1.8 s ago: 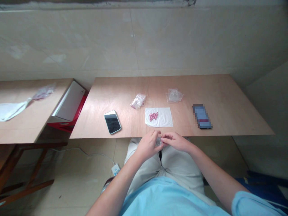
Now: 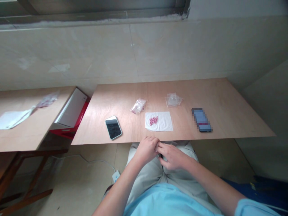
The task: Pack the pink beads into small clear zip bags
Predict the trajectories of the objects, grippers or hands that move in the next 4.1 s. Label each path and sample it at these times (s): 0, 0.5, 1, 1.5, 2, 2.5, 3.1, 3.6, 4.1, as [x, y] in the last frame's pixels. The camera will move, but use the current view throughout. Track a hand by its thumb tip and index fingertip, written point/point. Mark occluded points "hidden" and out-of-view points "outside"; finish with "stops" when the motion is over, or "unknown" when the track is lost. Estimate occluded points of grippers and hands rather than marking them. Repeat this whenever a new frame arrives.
left hand: [157, 150]/[160, 145] [159, 155]/[162, 150] [150, 141]/[151, 139] [148, 120]/[147, 119] stops
right hand: [161, 159]/[155, 154] [160, 161]/[158, 159] [160, 153]/[151, 144] [157, 126]/[154, 124] [154, 122]/[153, 121] [151, 118]/[150, 118] [156, 121]/[156, 123] [153, 116]/[153, 117] [155, 121]/[153, 120]

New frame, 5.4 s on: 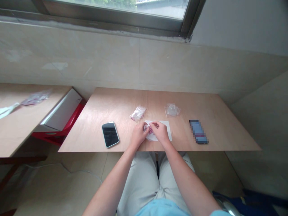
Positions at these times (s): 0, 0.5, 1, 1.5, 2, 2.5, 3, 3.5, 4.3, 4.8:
right hand: [154, 123]/[152, 125] [155, 135]/[155, 135] [159, 126]/[157, 127] [162, 127]/[158, 125] [160, 126]/[158, 126] [151, 128]/[150, 127] [160, 129]/[157, 127] [158, 125]/[157, 125] [158, 127]/[155, 126] [159, 129]/[156, 126]

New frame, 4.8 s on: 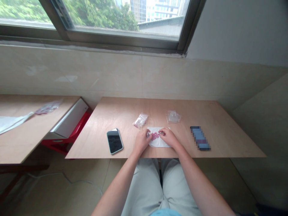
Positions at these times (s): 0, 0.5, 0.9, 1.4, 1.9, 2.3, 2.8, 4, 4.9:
small clear zip bag: [148, 134] [148, 134] [148, 134] [143, 134] [165, 160] [164, 159] [162, 159] [167, 159] [167, 159]
left hand: [152, 134]/[151, 133] [151, 135]/[151, 133] [152, 135]/[151, 133] [149, 131]/[149, 132] [168, 147]/[174, 148] [164, 145]/[172, 145] [161, 143]/[165, 144] [167, 157]/[168, 159] [169, 157]/[169, 158]
right hand: [162, 135]/[158, 133] [160, 131]/[159, 131] [157, 132]/[155, 131] [170, 153]/[168, 153] [174, 155]/[169, 155] [170, 160]/[166, 159] [168, 156]/[165, 158] [172, 157]/[171, 158] [173, 157]/[172, 159]

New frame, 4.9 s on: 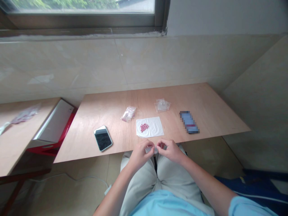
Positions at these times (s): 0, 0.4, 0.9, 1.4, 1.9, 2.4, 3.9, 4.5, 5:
small clear zip bag: [153, 150] [152, 151] [151, 151] [152, 149] [152, 149] [153, 145] [150, 153] [127, 113] [129, 112]
left hand: [154, 148]/[155, 149] [154, 149]/[155, 149] [154, 150]/[155, 151] [153, 149]/[154, 149] [153, 147]/[154, 149] [149, 144]/[149, 145] [147, 141]/[148, 143] [125, 113]/[123, 109] [129, 117]/[130, 115]
right hand: [158, 148]/[158, 149] [158, 148]/[158, 150] [158, 149]/[157, 151] [158, 147]/[158, 149] [158, 147]/[157, 149] [160, 143]/[159, 145] [157, 146]/[159, 149] [157, 152]/[157, 152] [159, 131]/[157, 132]

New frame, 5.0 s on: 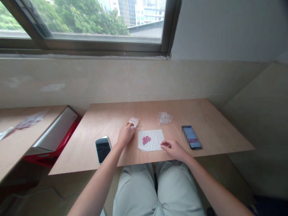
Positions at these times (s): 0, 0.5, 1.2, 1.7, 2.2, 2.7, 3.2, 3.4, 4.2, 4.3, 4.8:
small clear zip bag: hidden [164, 118] [159, 143] [160, 156] [161, 155] [161, 158] [157, 162] [157, 162] [155, 166] hidden hidden
left hand: [134, 128]/[135, 126] [139, 143]/[141, 139] [155, 151]/[156, 151] [159, 158]/[161, 159] [157, 163]/[161, 160] [162, 167]/[162, 150] [162, 169]/[162, 154] [161, 166]/[160, 156] [157, 171]/[160, 161] [156, 172]/[159, 163] [157, 175]/[161, 171]
right hand: [163, 144]/[161, 145] [166, 115]/[165, 113] [163, 145]/[163, 143] [160, 162]/[157, 160] [158, 160]/[160, 160] [161, 159]/[161, 159] [160, 162]/[161, 156] [160, 160]/[162, 158] [159, 177]/[151, 171] [158, 179]/[152, 174] [158, 186]/[155, 183]

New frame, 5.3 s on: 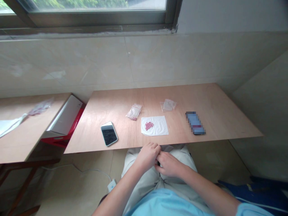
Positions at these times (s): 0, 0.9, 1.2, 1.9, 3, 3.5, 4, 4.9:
left hand: [157, 155]/[158, 155] [141, 126]/[140, 125] stops
right hand: [156, 165]/[155, 163] [159, 128]/[156, 126] [155, 126]/[153, 125] [143, 123]/[142, 123] [154, 125]/[153, 126] [145, 123]/[144, 121] [153, 128]/[152, 128] [150, 125]/[149, 126]

